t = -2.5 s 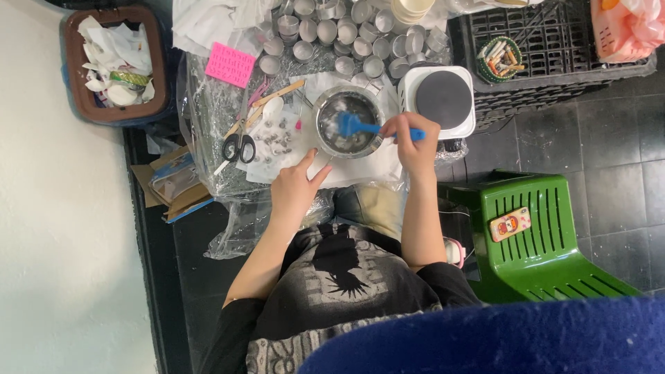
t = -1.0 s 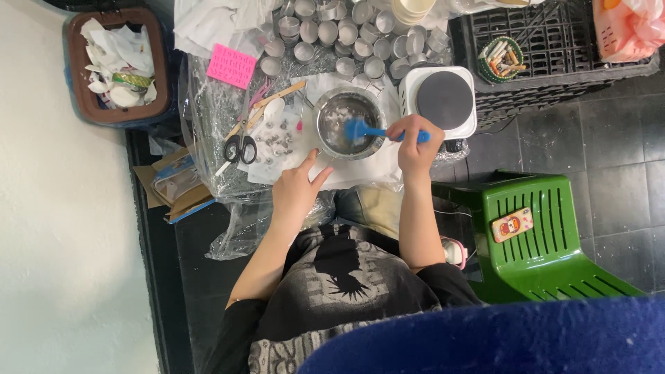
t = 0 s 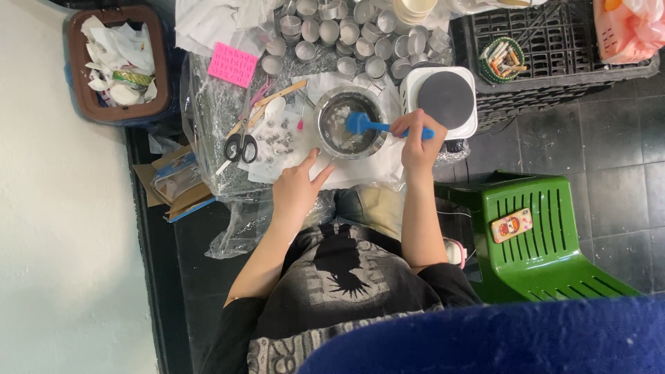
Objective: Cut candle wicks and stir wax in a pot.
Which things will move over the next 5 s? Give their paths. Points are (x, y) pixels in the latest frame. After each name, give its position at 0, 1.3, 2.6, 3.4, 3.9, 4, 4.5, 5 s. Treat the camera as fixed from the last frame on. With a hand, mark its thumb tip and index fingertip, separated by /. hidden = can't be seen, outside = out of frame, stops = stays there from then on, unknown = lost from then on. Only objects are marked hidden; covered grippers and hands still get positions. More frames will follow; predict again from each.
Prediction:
blue silicone spatula: (386, 128) (387, 136) (384, 125) (377, 151) (365, 133) (371, 129) (376, 146) (381, 138)
left hand: (332, 169)/(316, 149) (332, 170)/(317, 149) (311, 150)/(309, 128) (303, 113)/(363, 88) (330, 123)/(358, 104) (348, 143)/(352, 115) (331, 172)/(313, 160) (330, 166)/(314, 158)
right hand: (419, 110)/(400, 131) (419, 115)/(402, 136) (408, 124)/(416, 110) (361, 148)/(355, 141) (373, 115)/(368, 102) (384, 113)/(377, 116) (377, 145)/(387, 147) (395, 127)/(399, 135)

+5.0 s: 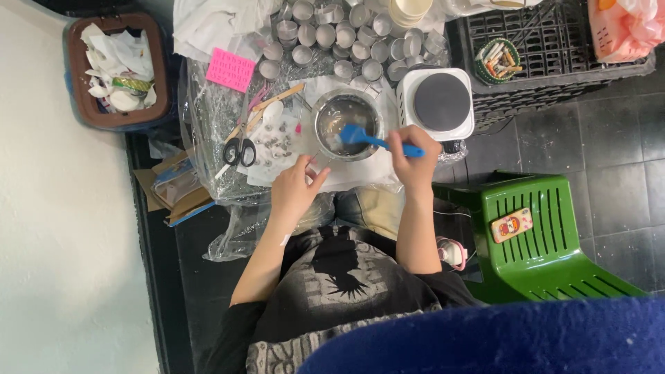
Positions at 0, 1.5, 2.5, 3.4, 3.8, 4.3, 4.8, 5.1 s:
left hand: (329, 171)/(313, 163) (336, 178)/(333, 169) (334, 177)/(324, 178) stops
right hand: (393, 131)/(396, 140) (402, 133)/(397, 143) (392, 132)/(392, 137) (380, 148)/(387, 142) (388, 150)/(392, 146) (386, 150)/(389, 143) (390, 145)/(393, 136) (392, 145)/(397, 134)

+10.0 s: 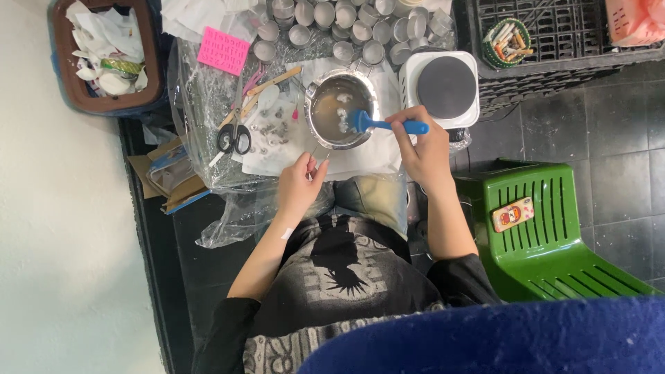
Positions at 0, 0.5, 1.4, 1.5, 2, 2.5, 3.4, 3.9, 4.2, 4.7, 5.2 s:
blue silicone spatula: (387, 125) (370, 135) (365, 119) (367, 116) (368, 125) (386, 116) (364, 89) (381, 117) (382, 138) (374, 126) (383, 127)
right hand: (396, 122)/(398, 121) (380, 124)/(383, 131) (380, 119)/(383, 112) (382, 127)/(383, 119) (384, 135)/(383, 128) (399, 119)/(399, 115) (369, 83)/(367, 76) (392, 119)/(391, 115) (388, 144)/(389, 140) (383, 136)/(382, 132) (391, 129)/(386, 127)

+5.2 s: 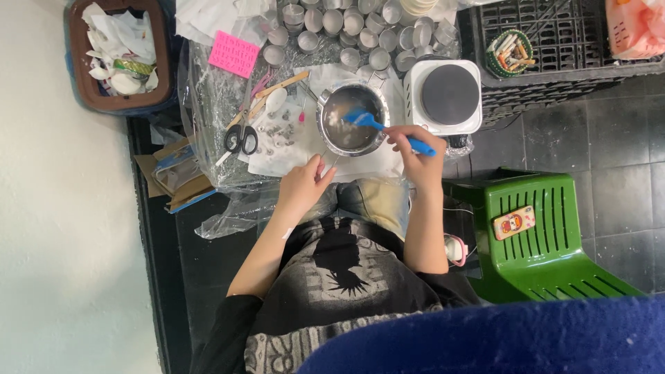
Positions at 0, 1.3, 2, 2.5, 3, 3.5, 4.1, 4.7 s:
blue silicone spatula: (388, 131) (383, 143) (376, 121) (385, 111) (363, 135) (360, 125) (379, 144) (384, 126)
right hand: (396, 133)/(391, 131) (396, 128)/(396, 139) (383, 120)/(383, 117) (395, 114)/(395, 107) (373, 144)/(368, 142) (368, 143)/(362, 133) (386, 145)/(383, 147) (394, 127)/(387, 129)

